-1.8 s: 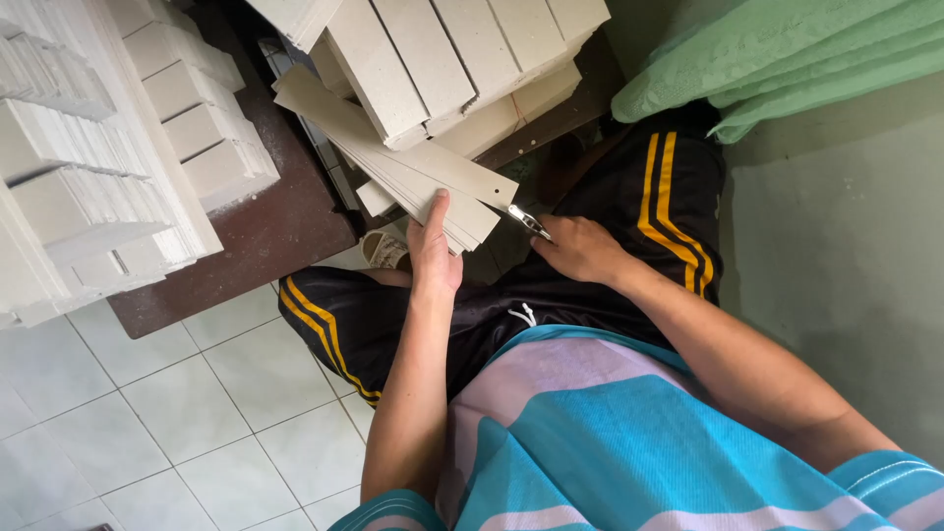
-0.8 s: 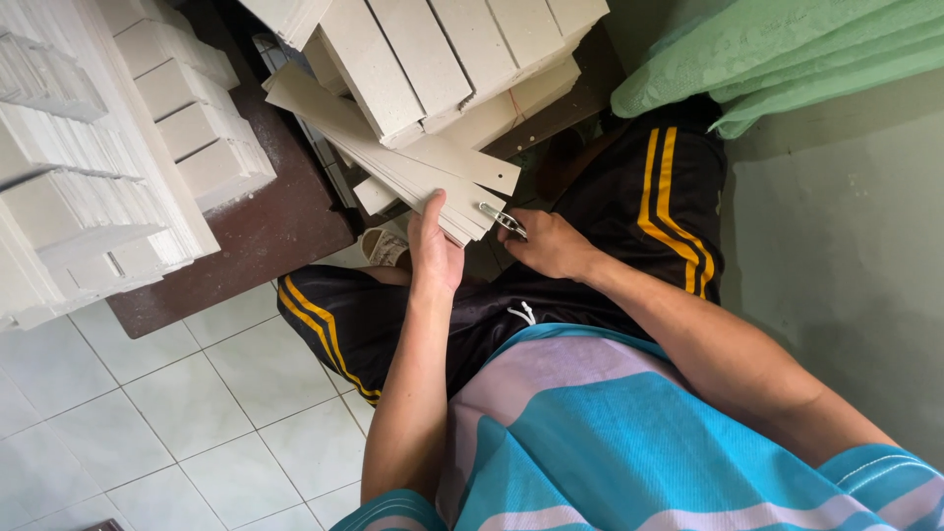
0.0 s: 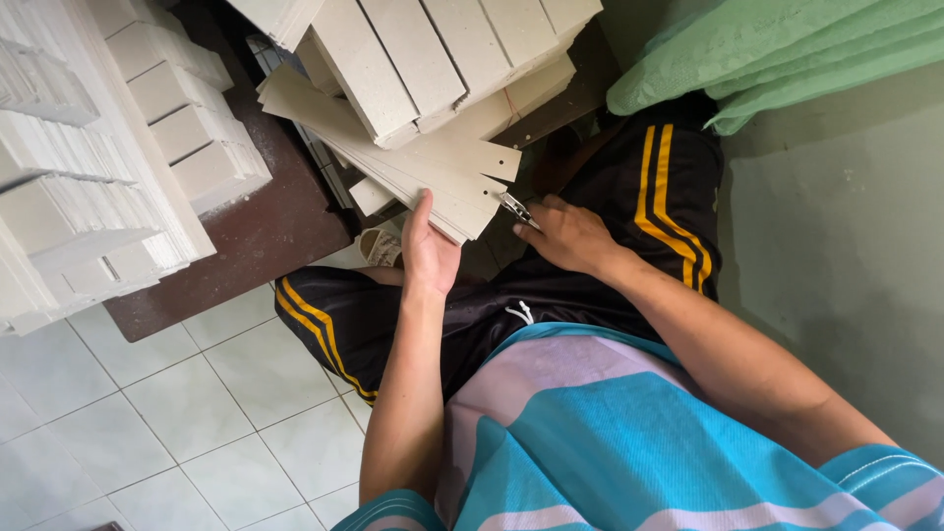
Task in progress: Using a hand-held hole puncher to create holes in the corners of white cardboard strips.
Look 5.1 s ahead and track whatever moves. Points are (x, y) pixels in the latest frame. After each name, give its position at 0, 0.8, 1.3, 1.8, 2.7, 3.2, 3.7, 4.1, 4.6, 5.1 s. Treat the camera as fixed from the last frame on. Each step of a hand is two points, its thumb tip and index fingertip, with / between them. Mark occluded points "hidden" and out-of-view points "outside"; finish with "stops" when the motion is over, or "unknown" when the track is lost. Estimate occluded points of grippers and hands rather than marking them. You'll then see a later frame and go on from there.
metal hand-held hole puncher: (516, 208) (497, 223) (500, 216) (510, 209) (507, 224) (497, 223) (500, 205) (512, 211) (501, 222) (497, 221)
left hand: (427, 180)/(427, 168) (435, 192)/(427, 184) (442, 189)/(431, 179) (432, 179)/(428, 173) (435, 194)/(424, 184) (435, 191)/(425, 184) (443, 189)/(429, 182) (421, 184)/(422, 173) (431, 197)/(424, 188) (436, 192)/(427, 183)
right hand: (517, 228)/(532, 229) (494, 244)/(508, 248) (504, 239)/(502, 236) (515, 229)/(520, 234) (506, 239)/(519, 252) (495, 248)/(500, 246) (512, 227)/(521, 215) (510, 230)/(529, 237) (499, 238)/(520, 249) (494, 244)/(498, 244)

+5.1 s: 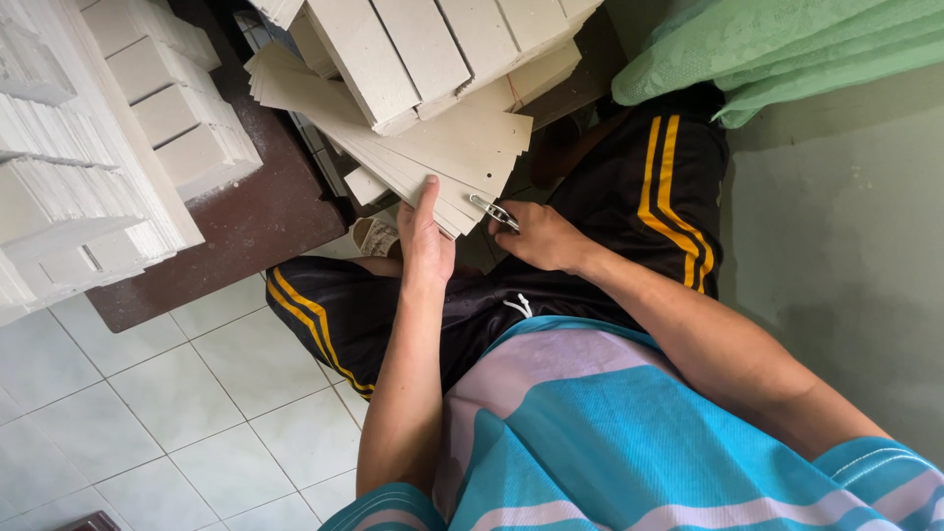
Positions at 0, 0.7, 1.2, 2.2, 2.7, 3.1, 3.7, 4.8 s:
metal hand-held hole puncher: (497, 212) (510, 196) (510, 205) (495, 208) (499, 196) (505, 214) (490, 217) (518, 205)
left hand: (435, 181)/(425, 172) (426, 170)/(425, 163) (430, 182)/(422, 169) (434, 180)/(425, 169) (440, 174)/(426, 168) (439, 175)/(424, 171) (436, 165)/(424, 162) (408, 177)/(421, 160)
right hand: (495, 236)/(498, 236) (518, 212)/(523, 209) (516, 218)/(533, 232) (497, 230)/(496, 227) (509, 217)/(515, 205) (503, 230)/(518, 233) (484, 242)/(489, 242) (520, 223)/(535, 226)

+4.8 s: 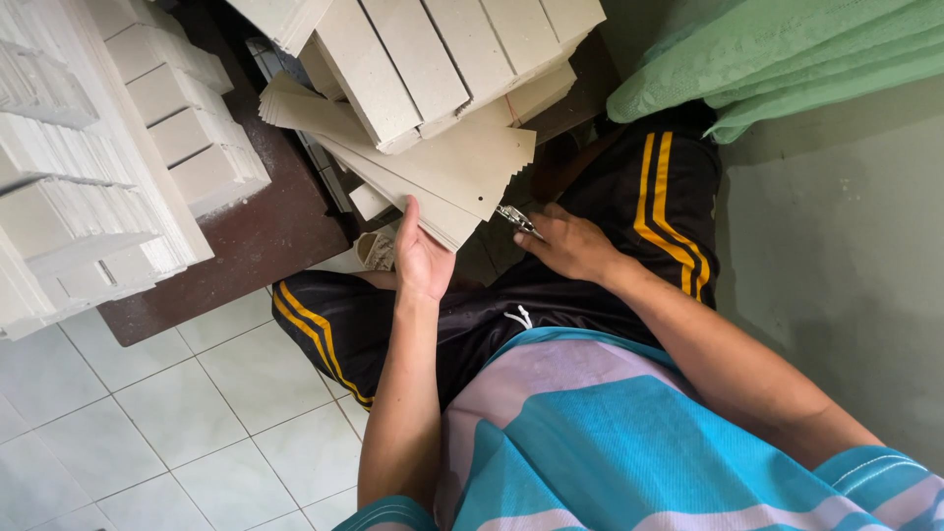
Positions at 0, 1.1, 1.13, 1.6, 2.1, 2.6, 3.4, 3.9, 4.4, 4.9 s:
metal hand-held hole puncher: (518, 220) (488, 227) (488, 227) (493, 216) (498, 210) (494, 228) (490, 223) (500, 216) (499, 229) (483, 231)
left hand: (410, 193)/(423, 177) (428, 199)/(424, 192) (427, 198)/(424, 190) (435, 193)/(429, 188) (437, 191)/(426, 190) (438, 191)/(425, 192) (430, 193)/(424, 186) (418, 184)/(420, 177) (425, 196)/(418, 187) (427, 199)/(420, 189)
right hand: (520, 237)/(535, 240) (486, 249)/(491, 250) (486, 249)/(491, 249) (501, 234)/(507, 229) (507, 228)/(507, 223) (494, 245)/(511, 256) (495, 244)/(493, 238) (508, 234)/(512, 234) (502, 245)/(516, 255) (482, 254)/(486, 254)

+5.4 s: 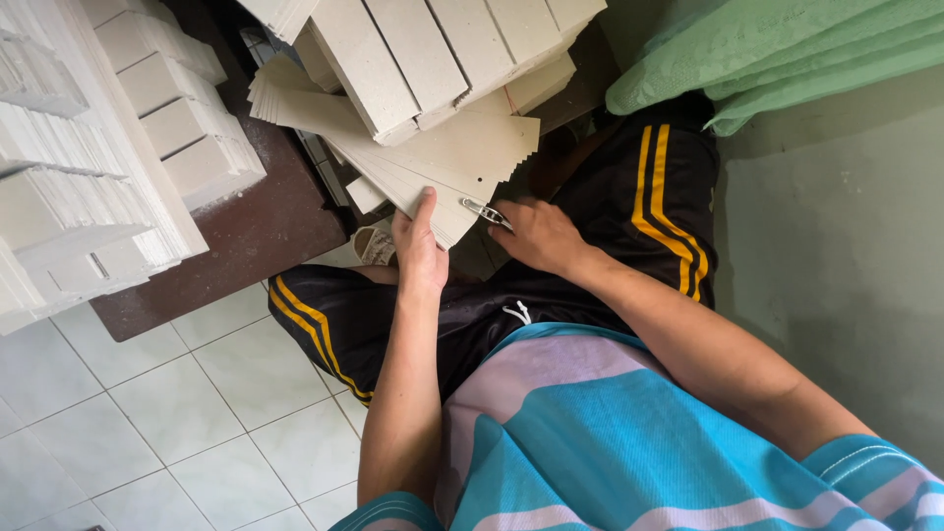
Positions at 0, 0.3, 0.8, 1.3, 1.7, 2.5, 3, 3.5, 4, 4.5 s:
metal hand-held hole puncher: (487, 212) (488, 211) (484, 228) (481, 224) (484, 211) (648, 55) (685, 79) (697, 51) (722, 85) (695, 52)
light green curtain: (776, 53) (776, 53) (776, 53) (776, 53) (776, 53) (787, 55) (787, 52) (788, 46) (786, 47) (792, 40)
right hand: (493, 232)/(506, 227) (494, 230)/(499, 224) (483, 248)/(496, 254) (480, 249)/(480, 247) (494, 233)/(504, 220) (640, 78)/(640, 67) (672, 92)/(675, 67) (682, 68)/(677, 52) (701, 97)/(696, 83) (681, 64)/(683, 44)

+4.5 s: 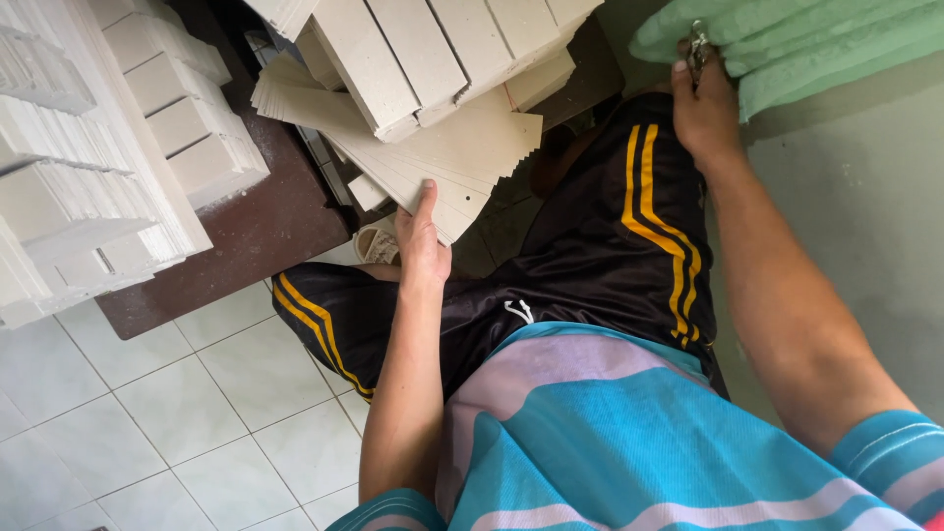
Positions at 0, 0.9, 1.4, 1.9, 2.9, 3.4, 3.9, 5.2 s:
metal hand-held hole puncher: (696, 50) (519, 224) (498, 225) (482, 222) (490, 210) (481, 227) (482, 224) (500, 224)
light green curtain: (794, 37) (763, 47) stops
left hand: (430, 182)/(425, 183) (418, 186)/(420, 174) (425, 193)/(420, 185) (429, 191)/(422, 183) (436, 185)/(426, 183) (437, 185)/(425, 184) (421, 186)/(422, 179) (407, 191)/(416, 178)
right hand: (682, 62)/(685, 42) (521, 244)/(537, 250) (496, 242)/(513, 250) (479, 242)/(494, 249) (498, 233)/(502, 213) (478, 246)/(495, 254) (478, 250)/(480, 245) (503, 239)/(518, 246)

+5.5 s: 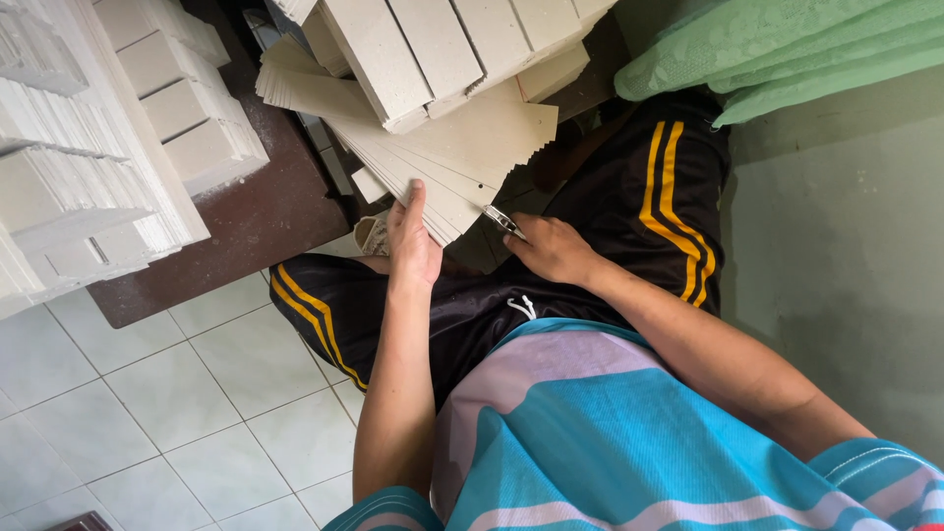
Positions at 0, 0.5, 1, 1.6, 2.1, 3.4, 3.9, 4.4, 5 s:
metal hand-held hole puncher: (503, 221) (486, 220) (486, 221) (491, 208) (500, 217) (490, 216) (489, 209) (485, 228) (485, 220)
left hand: (416, 189)/(417, 181) (420, 185)/(421, 179) (426, 181)/(425, 174) (431, 186)/(422, 178) (424, 182)/(423, 166) (430, 186)/(426, 174) (434, 182)/(425, 177) (434, 186)/(424, 182) (423, 182)/(422, 173)
right hand: (506, 237)/(521, 245) (484, 239)/(506, 249) (480, 246)/(483, 243) (499, 226)/(520, 226) (501, 236)/(516, 237) (489, 238)/(489, 235) (495, 229)/(500, 213) (483, 246)/(499, 253) (484, 245)/(485, 240)

